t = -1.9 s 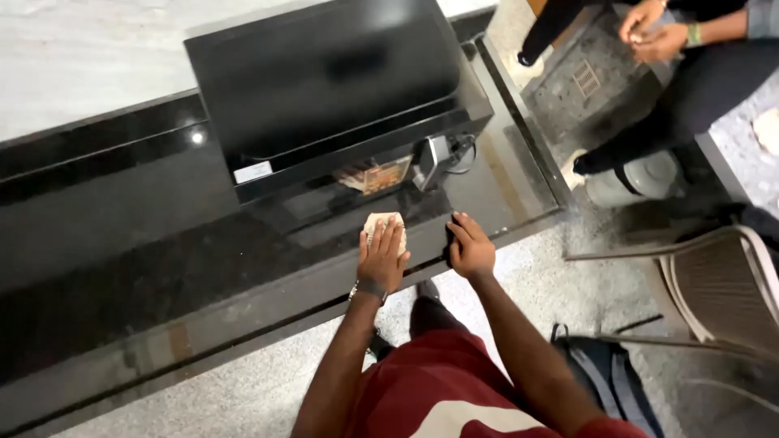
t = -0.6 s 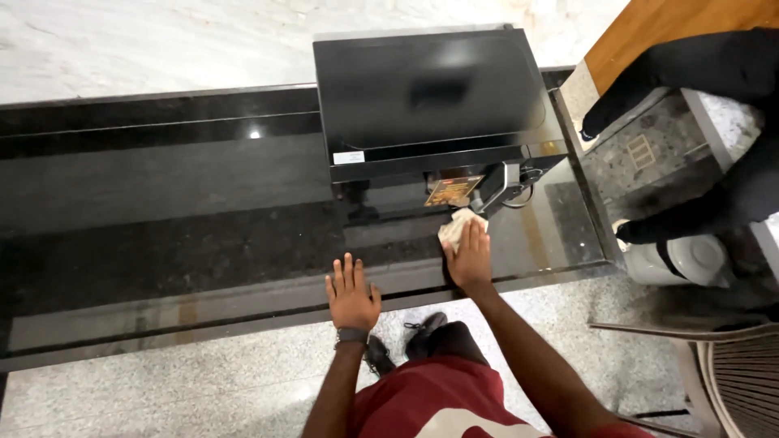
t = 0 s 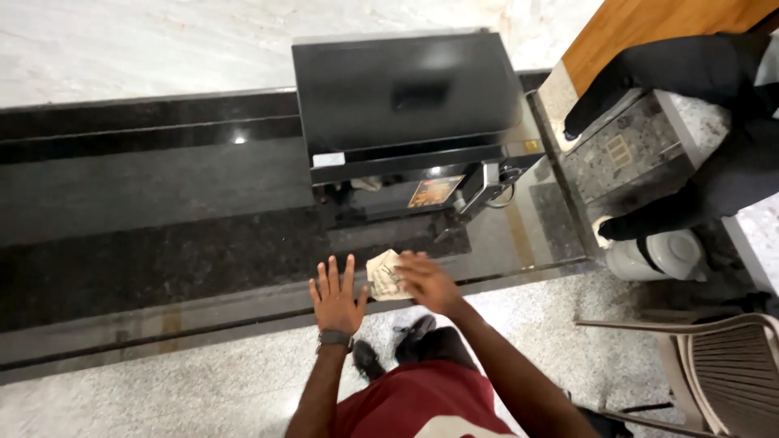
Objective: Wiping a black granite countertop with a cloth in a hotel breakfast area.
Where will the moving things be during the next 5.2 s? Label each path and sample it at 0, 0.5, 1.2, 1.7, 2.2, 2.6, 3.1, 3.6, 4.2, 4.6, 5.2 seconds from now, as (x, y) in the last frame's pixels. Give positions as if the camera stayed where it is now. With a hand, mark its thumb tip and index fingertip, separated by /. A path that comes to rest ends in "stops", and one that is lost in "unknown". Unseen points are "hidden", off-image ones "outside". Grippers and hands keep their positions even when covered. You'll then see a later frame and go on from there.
beige printed cloth: (388, 275) (379, 272) (333, 267) (376, 282) (381, 295) (419, 274) (358, 281) (381, 286) (224, 295) (318, 288) (396, 277)
left hand: (365, 287)/(349, 257) (383, 286)/(392, 262) (367, 281)/(334, 247) (384, 285)/(360, 257) (327, 287)/(309, 268) (329, 291)/(308, 270) (323, 287)/(309, 268) (382, 293)/(383, 276) (239, 300)/(230, 284) (339, 293)/(329, 275) (336, 310)/(309, 293)
right hand: (402, 283)/(397, 268) (449, 268)/(447, 254) (449, 263)/(447, 250) (452, 262)/(451, 249) (408, 272)/(414, 258) (403, 298)/(412, 259) (348, 299)/(350, 268) (421, 268)/(418, 256) (419, 276)/(415, 263) (424, 274)/(421, 262) (402, 302)/(393, 268)

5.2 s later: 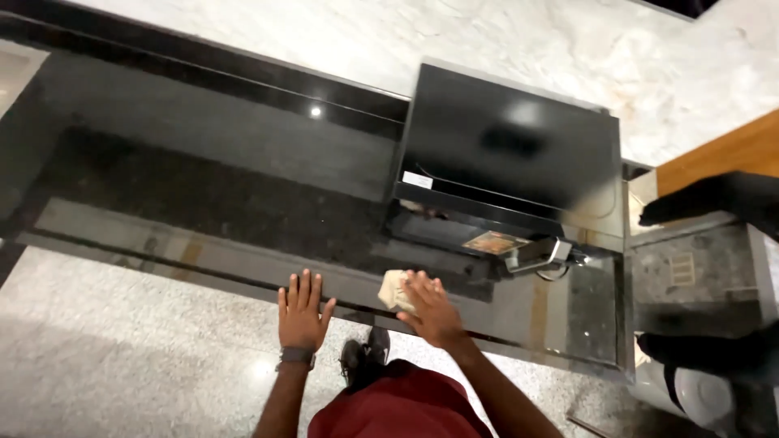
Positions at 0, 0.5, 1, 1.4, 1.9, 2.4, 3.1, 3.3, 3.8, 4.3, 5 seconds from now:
beige printed cloth: (402, 291) (344, 288) (320, 224) (295, 241) (283, 169) (345, 185) (259, 144) (281, 158) (272, 110) (275, 142) (253, 105)
left hand: (334, 300)/(316, 274) (328, 304)/(313, 276) (315, 291)/(315, 265) (307, 255)/(304, 221) (305, 185)/(290, 147) (293, 197)/(289, 168) (242, 173)/(242, 159) (275, 187)/(286, 164) (290, 139)/(283, 107) (258, 169)/(259, 159) (242, 177)/(222, 141)
right hand: (399, 317)/(402, 282) (349, 311)/(349, 282) (325, 242)/(337, 218) (355, 261)/(365, 244) (353, 264)/(361, 245) (308, 204)/(337, 187) (251, 159)/(252, 145) (287, 180)/(282, 166) (301, 193)/(309, 180) (264, 160)/(271, 140) (240, 125)/(253, 104)

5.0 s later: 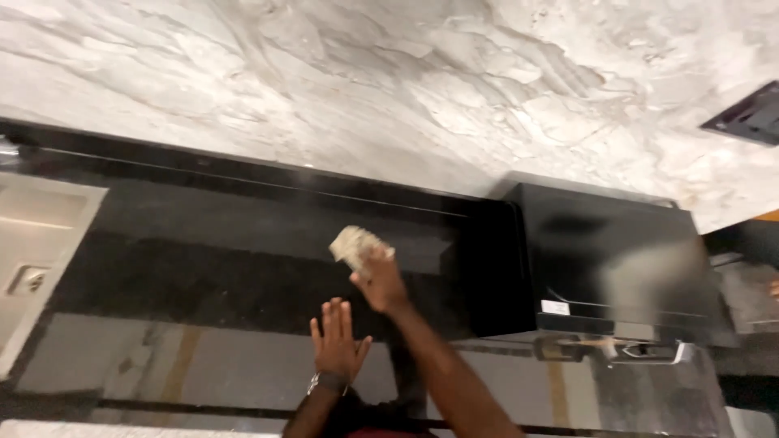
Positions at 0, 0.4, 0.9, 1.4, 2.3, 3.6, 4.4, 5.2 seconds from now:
beige printed cloth: (359, 249) (385, 272) (412, 242) (451, 237) (430, 279) (458, 322) (437, 335) (342, 274)
left hand: (370, 336)/(349, 303) (395, 296)/(389, 263) (414, 253)/(418, 235) (383, 323)/(367, 290) (395, 333)/(367, 301) (385, 371)/(375, 334) (391, 362)/(374, 321) (360, 291)/(344, 263)
right hand: (353, 276)/(361, 251) (420, 311)/(423, 292) (401, 317)/(411, 289) (436, 251)/(449, 233) (413, 305)/(429, 279) (435, 319)/(453, 302) (423, 352)/(428, 327) (421, 337)/(428, 321)

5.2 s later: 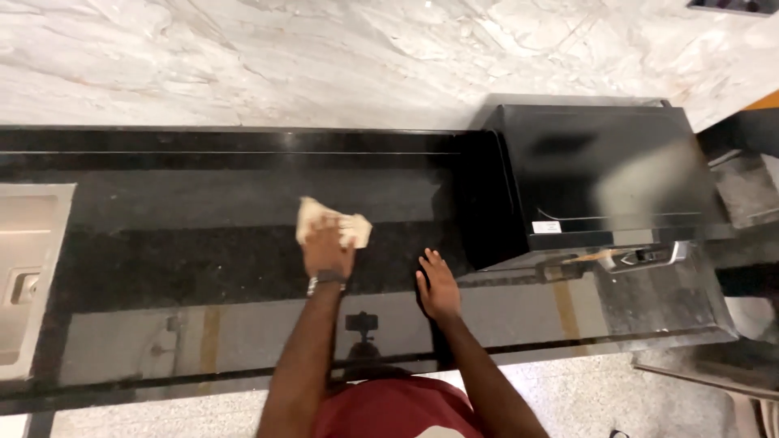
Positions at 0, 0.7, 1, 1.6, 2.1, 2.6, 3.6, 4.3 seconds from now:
beige printed cloth: (332, 226) (398, 269) (400, 276) (421, 261) (406, 289) (392, 308) (383, 273) (449, 286)
left hand: (353, 240)/(333, 215) (395, 290)/(384, 267) (392, 293)/(388, 271) (368, 305)/(347, 273) (372, 309)/(347, 271) (402, 285)/(395, 258) (393, 283)/(362, 253) (395, 333)/(387, 298)
right hand: (419, 272)/(423, 257) (414, 272)/(420, 257) (402, 278)/(409, 251) (412, 266)/(423, 239) (403, 304)/(398, 277) (391, 303)/(386, 274) (459, 314)/(453, 300) (450, 293)/(442, 274)

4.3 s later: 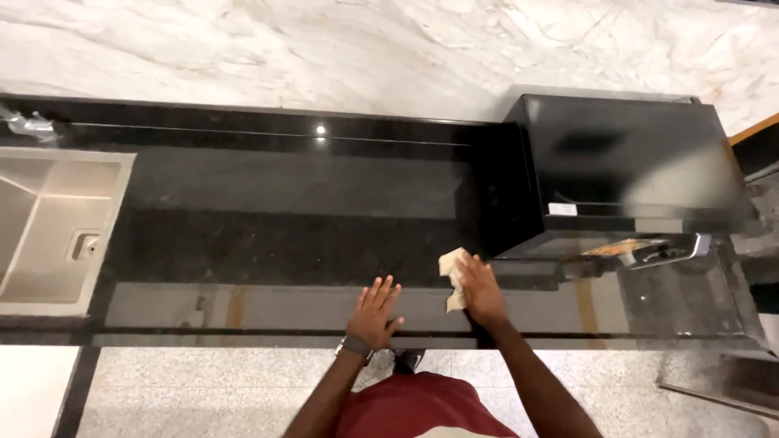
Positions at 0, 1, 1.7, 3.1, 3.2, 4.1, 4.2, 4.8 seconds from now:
beige printed cloth: (458, 277) (404, 323) (464, 304) (383, 311) (381, 310) (406, 332) (414, 333) (475, 333)
left hand: (402, 319)/(396, 284) (396, 316)/(388, 295) (421, 300)/(415, 279) (418, 308)/(394, 276) (416, 310)/(400, 276) (420, 328)/(407, 299) (411, 326)/(405, 304) (459, 347)/(460, 328)
right hand: (458, 284)/(451, 265) (468, 313)/(476, 291) (481, 304)/(481, 287) (456, 311)/(453, 295) (459, 309)/(456, 294) (456, 317)/(452, 307) (422, 335)/(419, 321) (482, 352)/(481, 330)

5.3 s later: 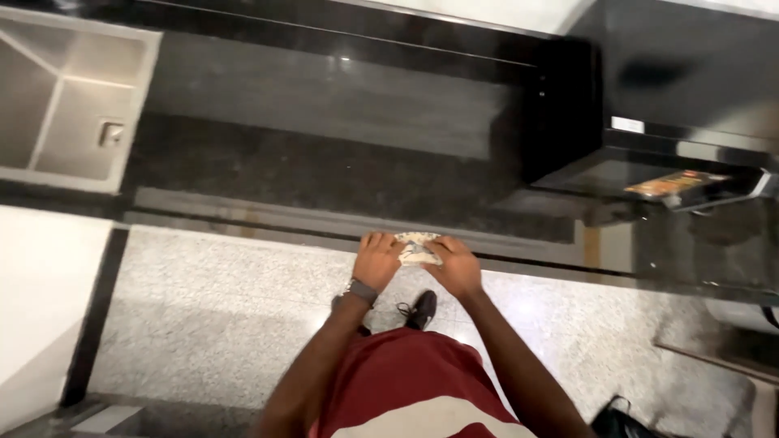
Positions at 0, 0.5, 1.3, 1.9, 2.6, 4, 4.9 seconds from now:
beige printed cloth: (417, 248) (304, 232) (408, 202) (326, 210) (310, 146) (355, 202) (308, 98)
left hand: (397, 257)/(405, 244) (293, 252)/(296, 227) (320, 224)/(297, 197) (275, 232)/(261, 203) (300, 177)/(308, 146) (281, 176)/(280, 161) (251, 202)/(222, 173)
right hand: (424, 267)/(427, 244) (310, 249)/(310, 228) (388, 196)/(429, 185) (320, 233)/(314, 200) (356, 172)/(356, 148) (317, 182)/(328, 158) (309, 100)/(310, 80)

